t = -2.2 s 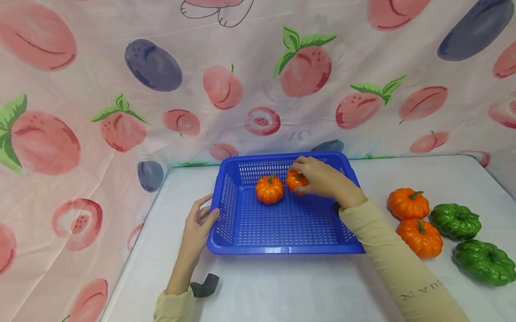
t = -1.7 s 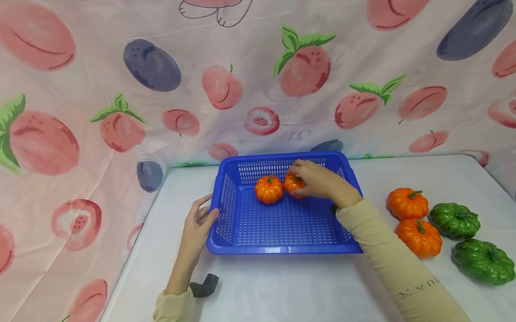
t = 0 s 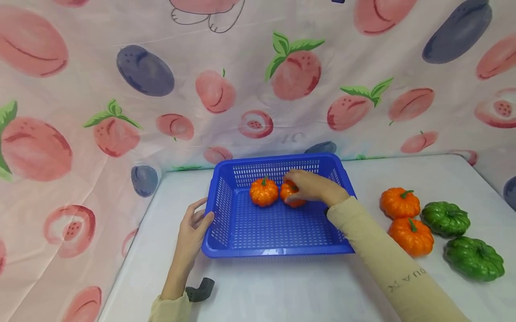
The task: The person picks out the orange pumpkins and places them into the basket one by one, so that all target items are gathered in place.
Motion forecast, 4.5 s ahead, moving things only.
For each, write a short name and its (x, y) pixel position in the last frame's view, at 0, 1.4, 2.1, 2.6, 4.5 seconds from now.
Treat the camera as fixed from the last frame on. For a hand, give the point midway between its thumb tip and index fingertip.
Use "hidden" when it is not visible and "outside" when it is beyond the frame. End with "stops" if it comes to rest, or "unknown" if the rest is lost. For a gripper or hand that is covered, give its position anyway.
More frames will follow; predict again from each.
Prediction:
right hand: (285, 191) (297, 183) (306, 182) (319, 183) (354, 193)

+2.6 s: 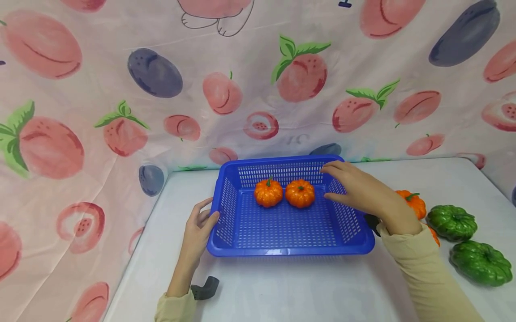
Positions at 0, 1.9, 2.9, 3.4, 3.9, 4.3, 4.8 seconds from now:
right hand: (324, 184) (359, 194) (372, 203) (378, 211) (385, 216) (388, 222) (392, 228)

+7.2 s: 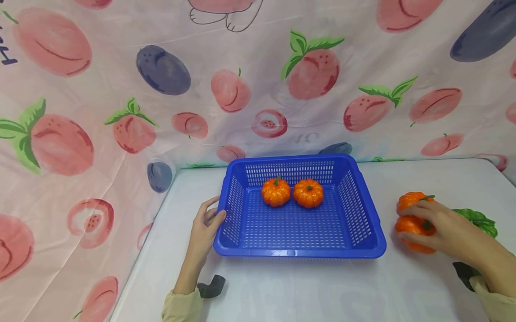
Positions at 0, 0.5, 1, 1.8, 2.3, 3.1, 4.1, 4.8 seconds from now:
orange pumpkin: (418, 233) (413, 225) (407, 216) (400, 207) (392, 203) (367, 204) (346, 208) (340, 207)
right hand: (400, 226) (396, 219) (390, 210) (385, 200) (375, 197) (353, 201) (330, 207) (325, 205)

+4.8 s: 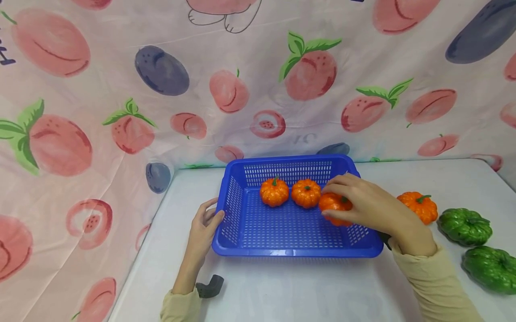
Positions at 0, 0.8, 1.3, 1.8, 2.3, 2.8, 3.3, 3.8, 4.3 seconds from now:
orange pumpkin: (338, 207) (320, 208) (313, 209) (309, 212) (300, 214) (291, 217) (284, 219) (281, 221) (280, 221)
right hand: (323, 205) (306, 207) (299, 210) (296, 212) (283, 214) (276, 218) (269, 221) (266, 222) (265, 222)

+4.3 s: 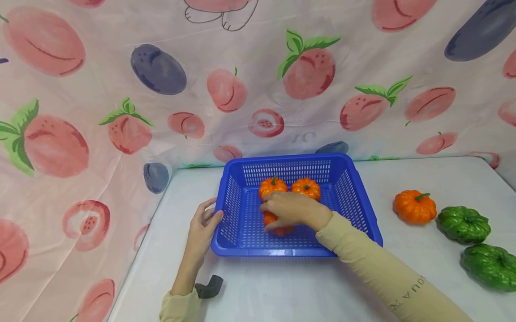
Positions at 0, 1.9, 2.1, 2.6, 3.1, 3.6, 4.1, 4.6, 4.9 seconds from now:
right hand: (264, 222) (264, 220) (266, 217) (268, 212) (277, 207) (289, 202) (303, 198) (317, 194) (324, 195)

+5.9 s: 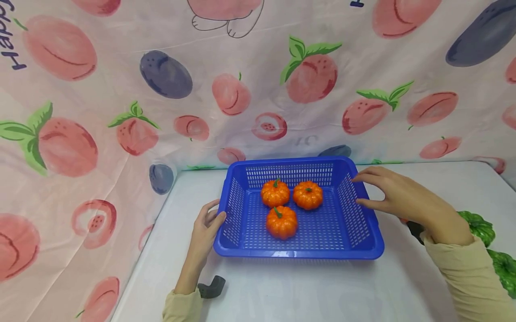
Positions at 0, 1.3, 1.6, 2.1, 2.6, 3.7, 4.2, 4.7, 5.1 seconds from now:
orange pumpkin: (411, 216) (411, 216) (411, 216) (411, 216) (411, 216) (414, 209) (413, 209) (411, 207) (405, 200)
right hand: (356, 194) (388, 198) (391, 200) (391, 201) (393, 205) (405, 212) (404, 210) (400, 207) (393, 203)

